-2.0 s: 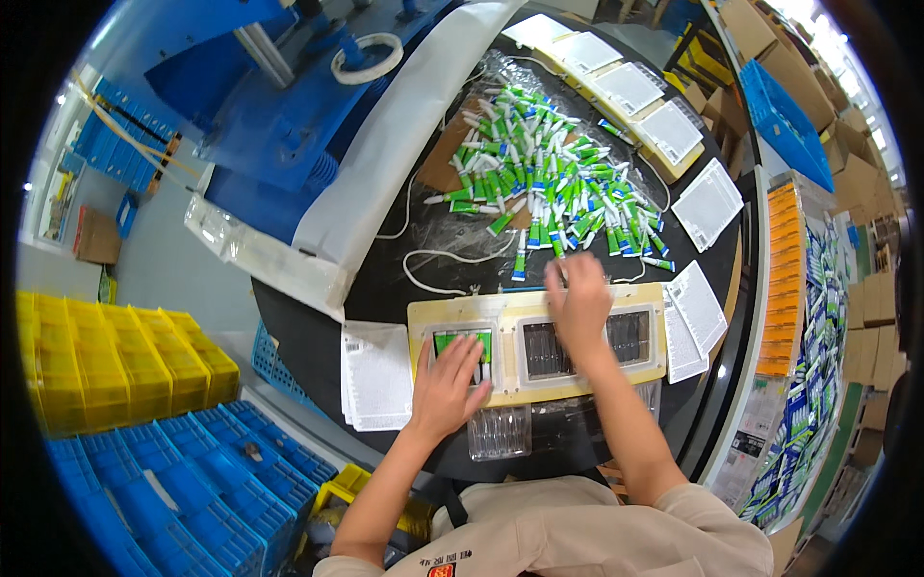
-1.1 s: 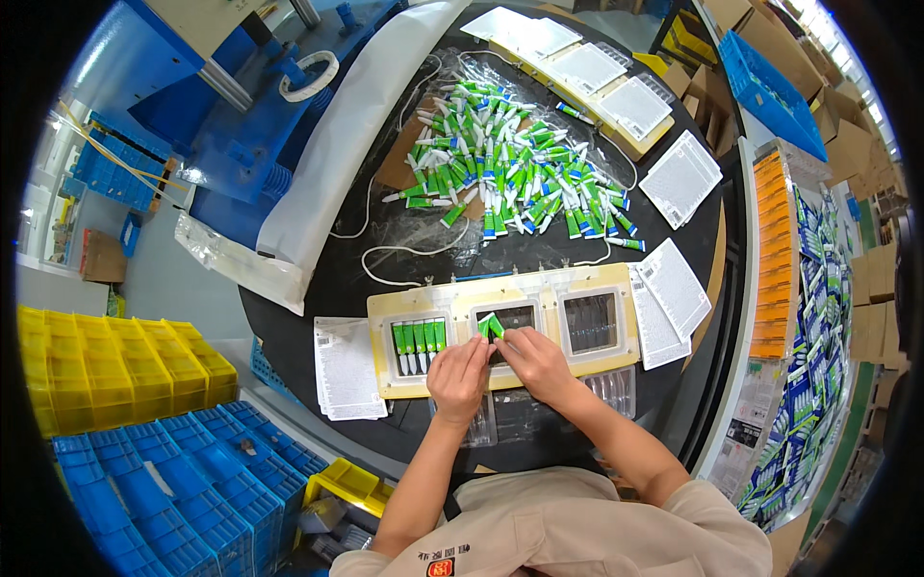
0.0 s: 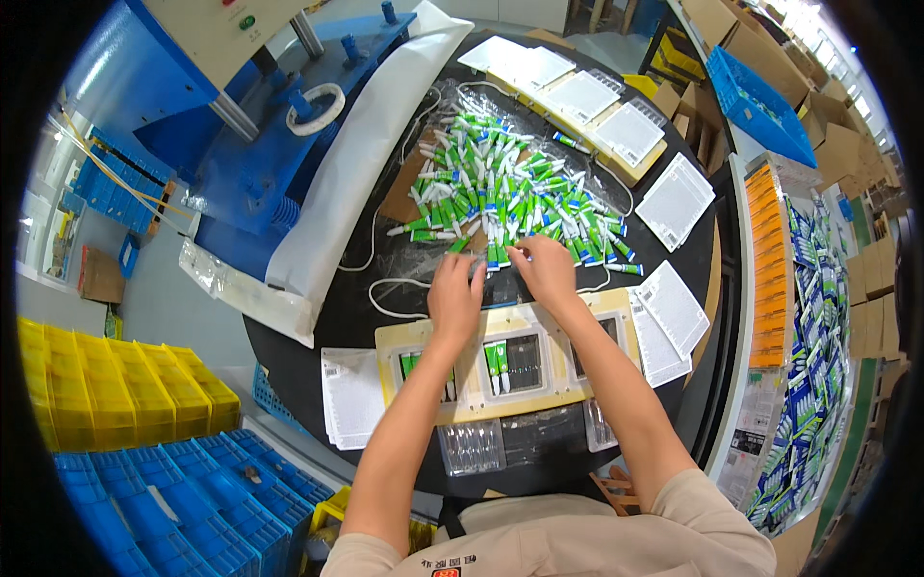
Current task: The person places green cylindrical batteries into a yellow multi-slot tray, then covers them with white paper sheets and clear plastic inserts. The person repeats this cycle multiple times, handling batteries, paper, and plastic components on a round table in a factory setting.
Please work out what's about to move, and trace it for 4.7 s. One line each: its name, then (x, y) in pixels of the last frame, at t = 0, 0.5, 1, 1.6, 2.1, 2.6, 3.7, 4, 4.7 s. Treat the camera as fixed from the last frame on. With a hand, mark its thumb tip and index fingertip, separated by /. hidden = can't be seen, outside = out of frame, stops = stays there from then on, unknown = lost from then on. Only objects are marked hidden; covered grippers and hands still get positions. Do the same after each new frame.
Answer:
green and white tube: (459, 245) (477, 302) (513, 357) stops
green and white tube: (514, 248) (500, 261) (528, 351) (520, 358) stops
green and white tube: hidden hidden hidden hidden (571, 254) (564, 250) (531, 355) (530, 352) (537, 357)
left hand: (482, 272)/(475, 268) (482, 309)/(479, 292) (511, 371)/(513, 360) (527, 389)/(516, 365) (526, 392)/(516, 362) (489, 254)/(499, 241) (523, 395)/(518, 355) (521, 391)/(519, 353) (510, 267)/(519, 251)
right hand: (510, 258)/(518, 258) (508, 271)/(513, 265) (540, 374)/(533, 363) (536, 361)/(528, 344) (541, 329)/(537, 317) (556, 253)/(561, 254) (534, 368)/(535, 350) (527, 371)/(529, 352) (556, 251)/(551, 247)

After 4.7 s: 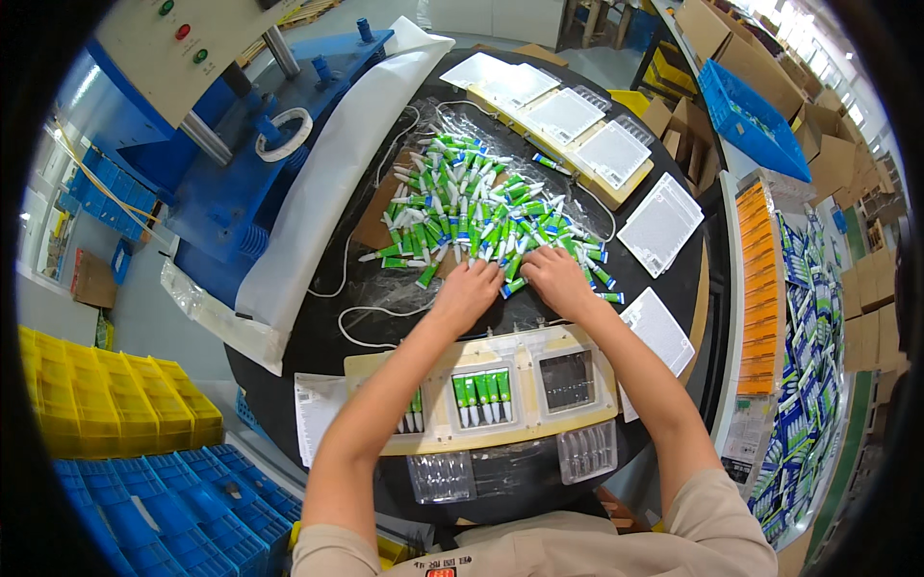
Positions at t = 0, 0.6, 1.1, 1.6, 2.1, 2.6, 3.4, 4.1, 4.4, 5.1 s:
green and white tube: (487, 252) (552, 376) stops
green and white tube: (515, 284) (560, 372) stops
green and white tube: hidden hidden hidden (509, 248) (563, 363) (562, 367) (567, 374) stops
green and white tube: hidden hidden hidden (588, 292) (579, 367) stops
green and white tube: hidden hidden hidden hidden hidden (571, 291) (586, 365) (587, 372) stops
white printed card: (321, 413) (321, 413) (321, 413) (321, 413) (321, 413) (321, 413) (321, 413) (323, 416) (325, 398) (341, 402)
white printed card: (658, 332) (658, 332) (658, 332) (658, 332) (658, 332) (658, 332) (658, 332) (641, 330) (650, 327) (557, 365)
left hand: (485, 295)/(495, 278) (541, 410)/(554, 395) (529, 387)/(545, 368) (520, 277)/(510, 270) (549, 386)/(565, 365) (558, 413)/(564, 385) (568, 428)/(571, 390) (384, 432)/(351, 405) (362, 448)/(331, 416) (344, 456)/(338, 437)
right hand: (533, 278)/(528, 274) (568, 403)/(563, 387) (576, 345)/(574, 337) (573, 307)/(577, 297) (585, 395)/(580, 374) (572, 324)/(574, 318) (580, 386)/(585, 367) (666, 361)/(658, 339) (667, 365)/(668, 348) (585, 408)/(577, 389)

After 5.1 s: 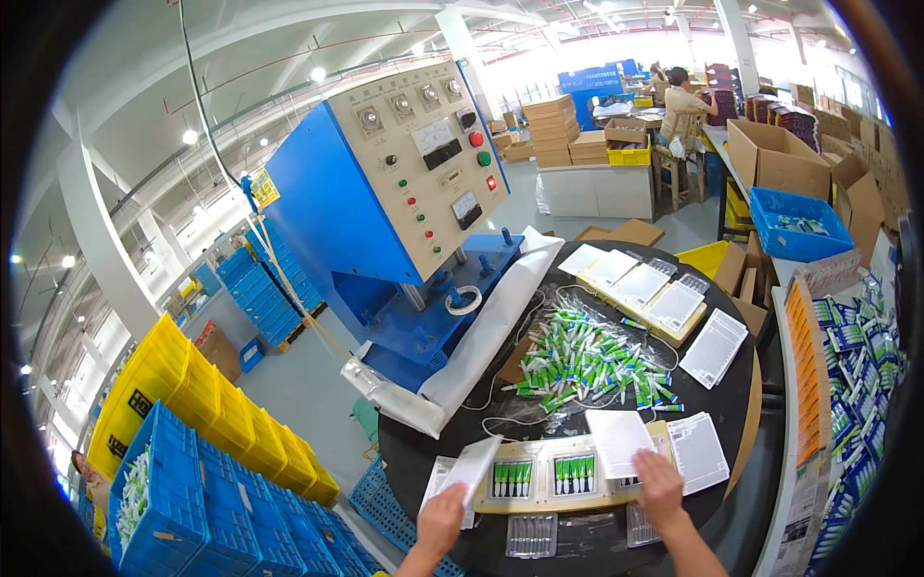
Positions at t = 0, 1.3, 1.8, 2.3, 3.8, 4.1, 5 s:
white printed card: (471, 470) (512, 483) stops
white printed card: (622, 441) (579, 478) (577, 477) (581, 477) (636, 282) stops
white printed card: (697, 450) (697, 450) (697, 450) (697, 450) (644, 463) (638, 466) (669, 301)
left hand: (460, 507)/(462, 489) (522, 526)/(538, 506) (523, 523)/(534, 504) (568, 497)/(556, 464) (583, 515)/(595, 492) (579, 485)/(578, 459) (602, 499)/(601, 467)
right hand: (645, 475)/(637, 459) (588, 514)/(583, 498) (584, 516)/(579, 497) (598, 518)/(597, 492) (646, 507)/(643, 488) (641, 510)/(637, 491) (753, 445)/(749, 445)

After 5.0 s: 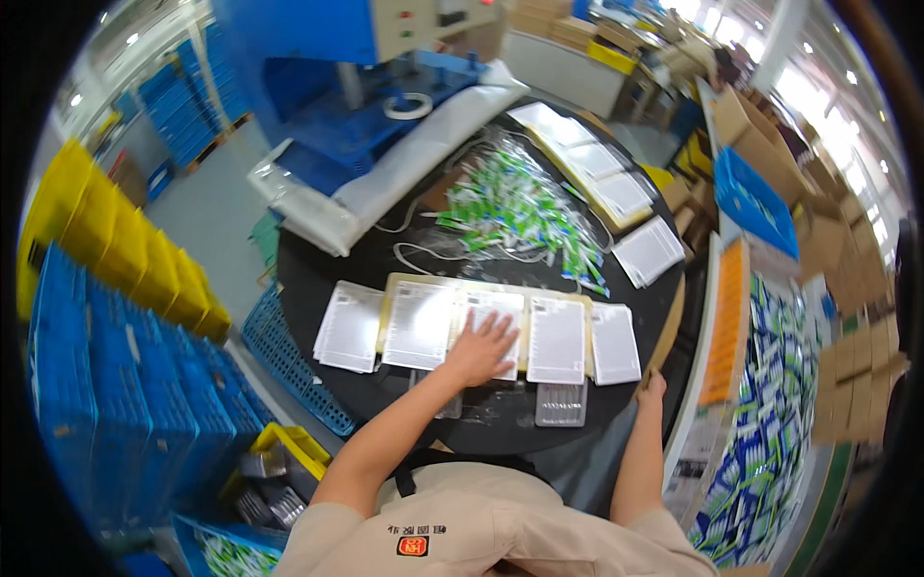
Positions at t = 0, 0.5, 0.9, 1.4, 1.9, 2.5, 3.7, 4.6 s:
white-backed blister pack: (622, 195) (622, 195) (589, 317) (515, 314) (490, 322) (550, 310) hidden hidden
white-backed blister pack: (593, 162) (593, 162) (593, 162) (593, 162) (500, 317) (596, 315) hidden hidden
white-backed blister pack: (566, 134) (566, 134) (566, 134) (566, 134) (566, 134) (599, 319) hidden hidden
clear plastic insert: hidden hidden (643, 337) (643, 337) (643, 337) (433, 388) (424, 319) (424, 319)
clear plastic insert: hidden hidden (495, 397) (495, 397) (495, 397) (495, 397) (501, 398) (496, 321)
left hand: (511, 364)/(515, 329) (336, 398)/(349, 387) (340, 434)/(366, 432) (312, 369)/(326, 364) (282, 332)/(284, 331) (398, 419)/(398, 407) (418, 349)/(416, 341) (486, 426)/(481, 423)
right hand: (653, 364)/(649, 363) (582, 429)/(576, 427) (623, 356)/(612, 332) (533, 367)/(526, 341) (497, 362)/(495, 333) (579, 354)/(580, 335) (501, 423)/(500, 416) (499, 345)/(495, 337)

